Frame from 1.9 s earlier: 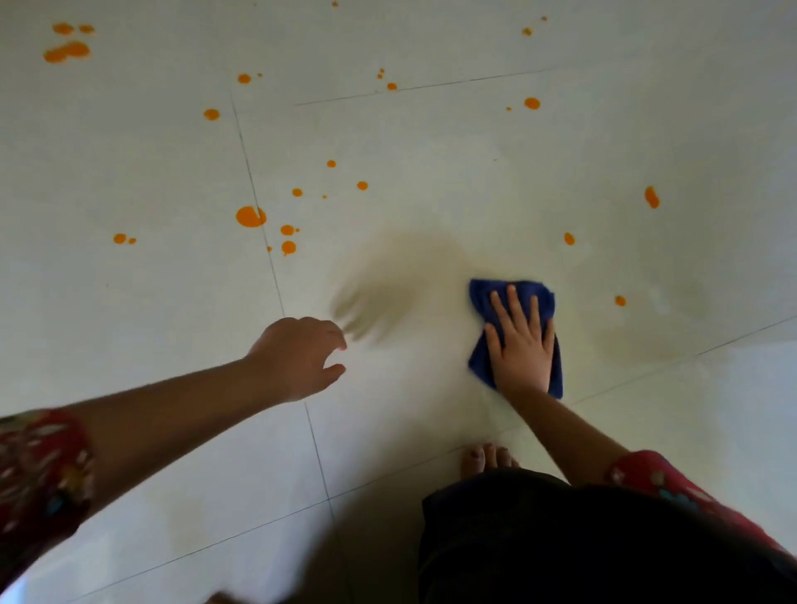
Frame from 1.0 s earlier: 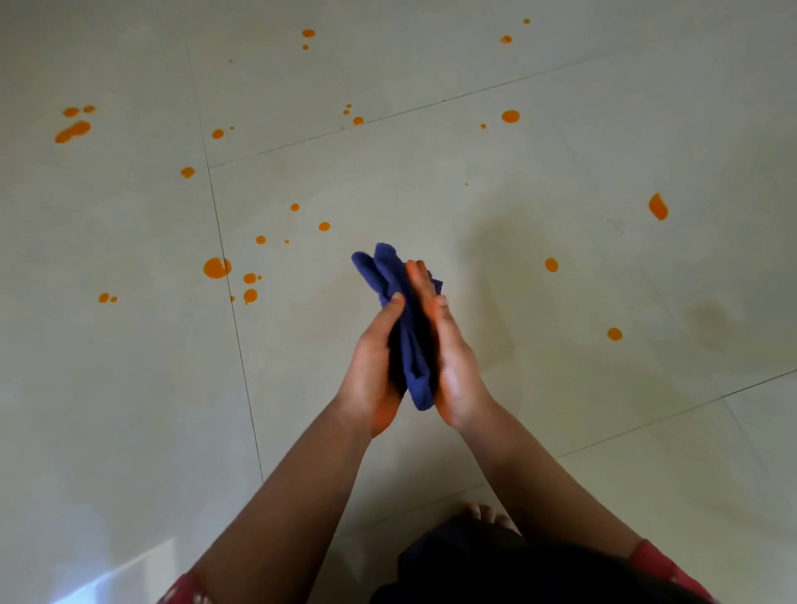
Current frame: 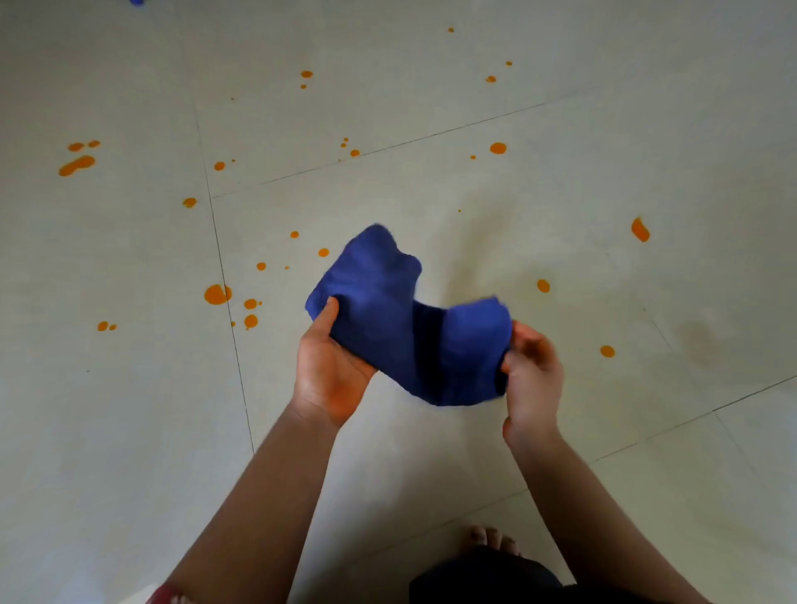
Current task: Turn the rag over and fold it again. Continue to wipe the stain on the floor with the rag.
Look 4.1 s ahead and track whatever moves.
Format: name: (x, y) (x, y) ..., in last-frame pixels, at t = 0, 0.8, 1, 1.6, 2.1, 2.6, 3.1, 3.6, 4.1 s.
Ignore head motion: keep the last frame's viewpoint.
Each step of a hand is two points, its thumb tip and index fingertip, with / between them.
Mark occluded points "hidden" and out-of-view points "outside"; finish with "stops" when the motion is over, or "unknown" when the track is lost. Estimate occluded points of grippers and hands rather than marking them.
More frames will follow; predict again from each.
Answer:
blue rag: (411, 334) (412, 351) (418, 329) (605, 347) (599, 404) (562, 354) (530, 334) (647, 344) (704, 312)
left hand: (337, 301)/(370, 292) (366, 335)/(374, 328) (378, 320)/(352, 279) (556, 309)/(577, 303) (501, 389)/(514, 349) (467, 342)/(459, 290) (470, 332)/(458, 277) (505, 300)/(481, 223) (511, 297)/(484, 222)
right hand: (507, 358)/(505, 329) (457, 323)/(473, 290) (457, 332)/(461, 281) (670, 344)/(686, 339) (648, 400)/(672, 373) (562, 340)/(575, 315) (512, 327)/(521, 297) (630, 325)/(664, 310) (694, 288)/(726, 277)

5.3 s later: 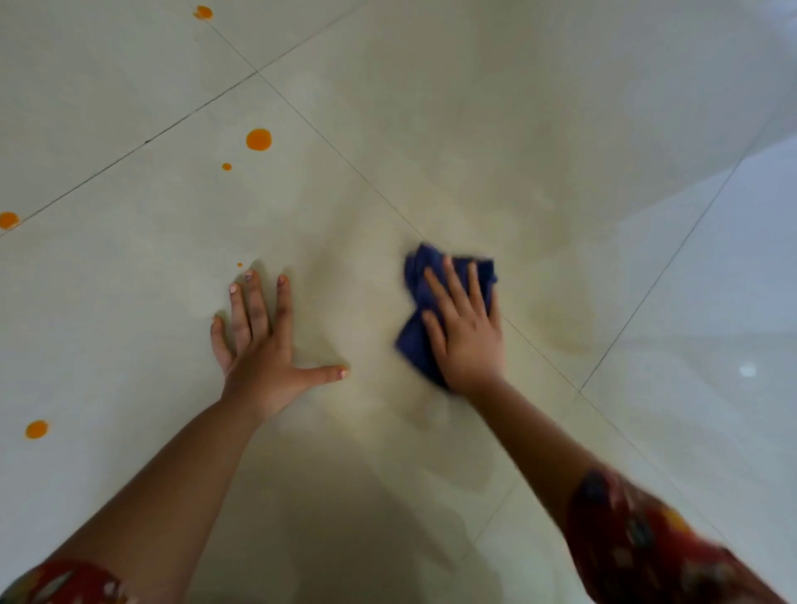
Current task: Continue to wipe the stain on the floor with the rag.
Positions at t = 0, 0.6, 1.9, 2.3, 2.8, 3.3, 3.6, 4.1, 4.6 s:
blue rag: (448, 313) (563, 320) (321, 280) (245, 318) (314, 356) (295, 279) (376, 309) (310, 355) (216, 405)
left hand: (355, 372)/(283, 274) (357, 373)/(286, 275) (314, 384)/(235, 283) (289, 418)/(188, 333) (293, 427)/(185, 331) (292, 425)/(186, 337) (246, 549)/(150, 481) outside/(111, 579) outside
right hand: (432, 311)/(436, 272) (548, 299)/(573, 276) (304, 290)/(287, 250) (235, 338)/(208, 300) (304, 369)/(283, 328) (267, 287)/(258, 244) (349, 318)/(343, 272) (279, 373)/(271, 324) (182, 433)/(161, 387)

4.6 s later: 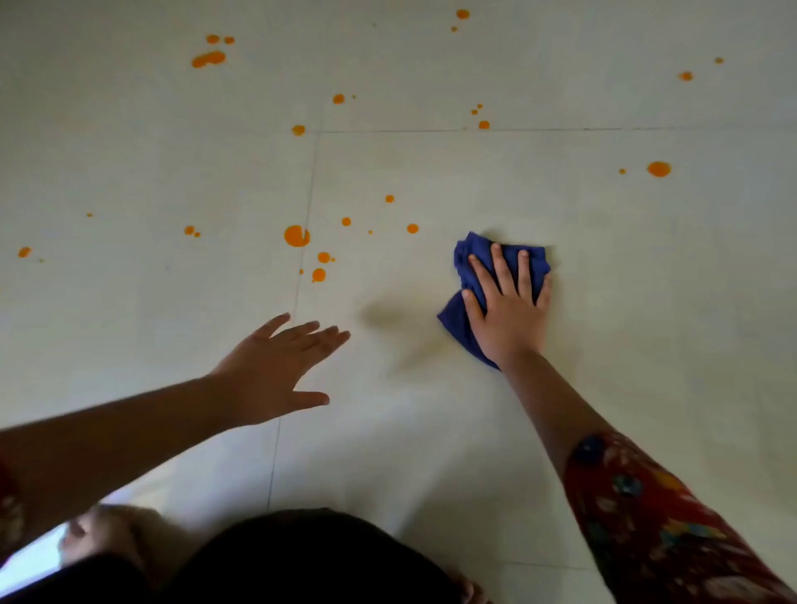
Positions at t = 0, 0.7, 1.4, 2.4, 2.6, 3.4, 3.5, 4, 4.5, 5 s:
blue rag: (496, 296) (357, 385) (243, 245) (121, 260) (90, 334) (55, 299) (16, 332) (31, 301) (52, 264) outside
left hand: (336, 388)/(344, 328) (176, 382)/(217, 315) (145, 311)/(137, 277) (3, 369)/outside outside outside outside outside outside outside
right hand: (469, 292)/(478, 260) (349, 403)/(321, 371) (223, 244)/(234, 218) (101, 277)/(89, 250) (94, 349)/(55, 346) (37, 314)/(26, 286) outside (6, 319)/outside (33, 279)/(27, 250) outside

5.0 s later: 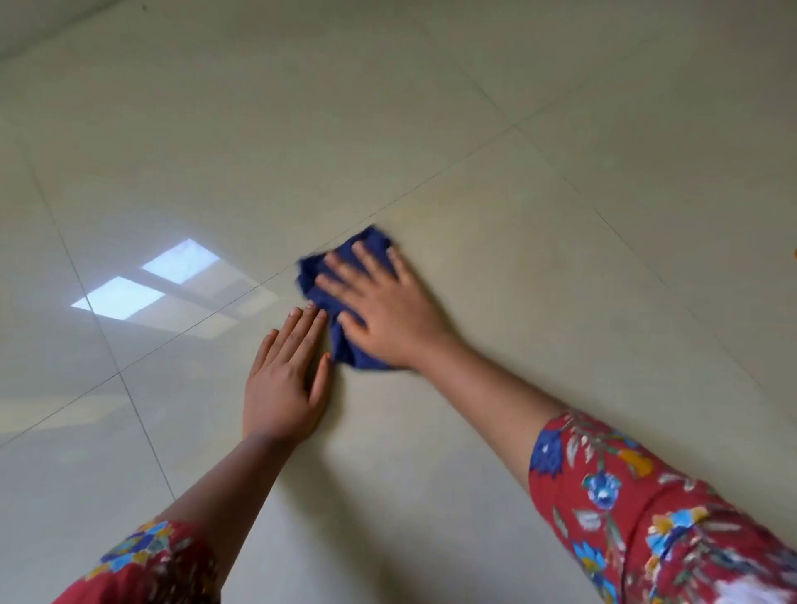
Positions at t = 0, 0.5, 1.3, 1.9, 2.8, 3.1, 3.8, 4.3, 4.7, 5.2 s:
blue rag: (356, 298) (479, 231) (471, 390) (646, 355) (671, 419) (584, 494) (661, 552) outside outside outside
left hand: (325, 355)/(320, 313) (325, 353)/(322, 310) (327, 352)/(322, 308) (495, 382)/(494, 330) (496, 383)/(498, 330) (495, 383)/(499, 330) (565, 549)/(570, 453) outside/(573, 468) stops
right hand: (346, 309)/(331, 270) (446, 233)/(458, 195) (455, 406)/(440, 355) (634, 353)/(627, 312) (652, 412)/(657, 366) (572, 508)/(554, 454) (636, 535)/(662, 490) (673, 592)/(702, 544) outside/(788, 577) (794, 583)/outside

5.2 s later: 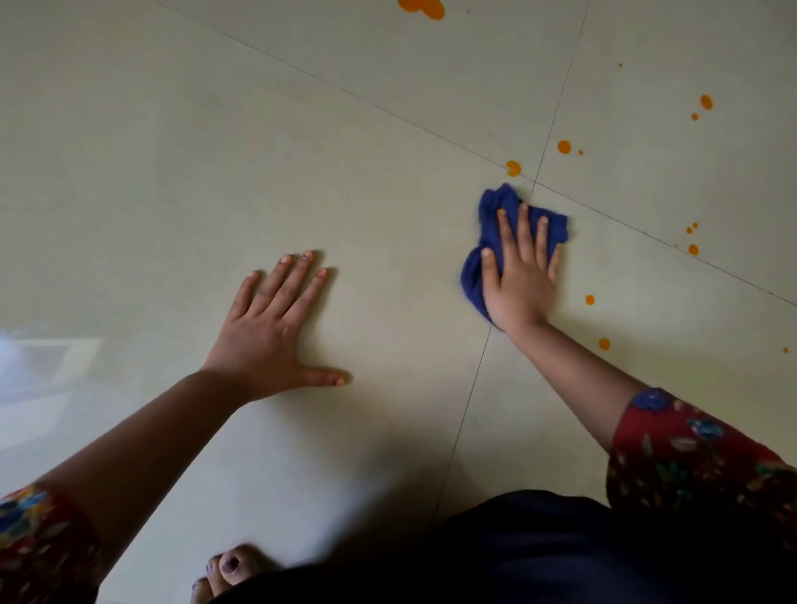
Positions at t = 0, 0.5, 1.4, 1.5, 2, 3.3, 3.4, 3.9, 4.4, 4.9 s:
blue rag: (512, 250) (491, 246) (469, 352) (525, 348) (564, 347) (578, 330) (598, 287) (589, 273) (608, 270) (616, 344)
left hand: (349, 378)/(318, 269) (350, 379)/(319, 269) (414, 372)/(402, 268) (432, 367)/(432, 266) (510, 332)/(505, 272) (495, 321)/(496, 274) (494, 321)/(496, 274) (496, 323)/(497, 273) (498, 322)/(498, 273) (487, 317)/(493, 275)
right hand: (488, 249)/(503, 213) (471, 248)/(480, 214) (454, 360)/(453, 316) (509, 344)/(516, 302) (542, 348)/(551, 306) (571, 345)/(552, 312) (591, 297)/(582, 261) (580, 283)/(575, 246) (596, 277)/(595, 243) (590, 359)/(598, 312)

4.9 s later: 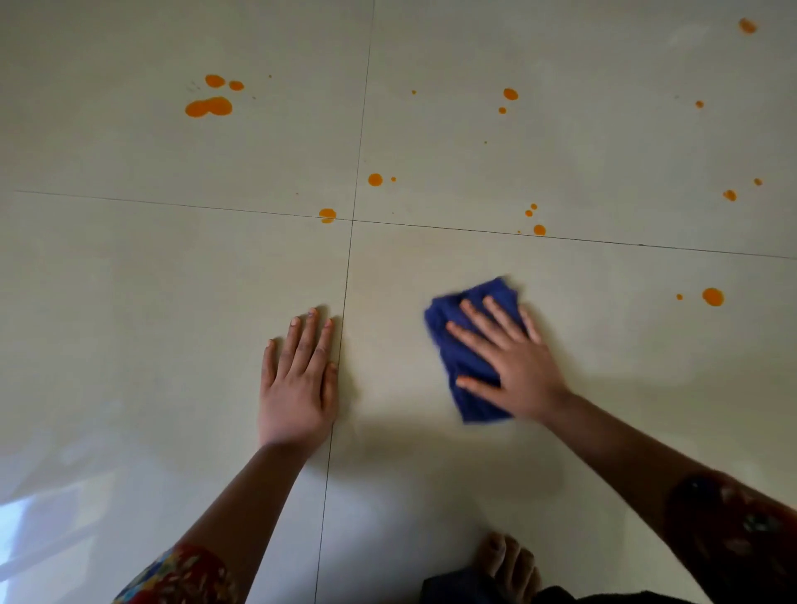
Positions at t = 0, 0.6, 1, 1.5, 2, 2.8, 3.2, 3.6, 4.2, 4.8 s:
blue rag: (479, 349) (483, 309) (393, 299) (452, 215) (381, 164) (191, 96) (195, 162) (188, 162) (183, 121) (223, 80)
left hand: (328, 364)/(326, 321) (306, 373)/(310, 330) (294, 282)/(306, 255) (317, 233)/(334, 223) (268, 173)/(284, 162) (108, 136)/(102, 104) (96, 147)/(93, 125) (99, 146)/(97, 121) (104, 143)/(98, 120) (128, 146)/(122, 120)
right hand: (457, 372)/(454, 321) (467, 316)/(458, 285) (385, 272)/(368, 270) (467, 164)/(488, 189) (414, 141)/(387, 138) (202, 88)/(210, 119) (147, 176)/(136, 153) (151, 171)/(138, 147) (146, 133)/(133, 104) (195, 76)/(201, 64)

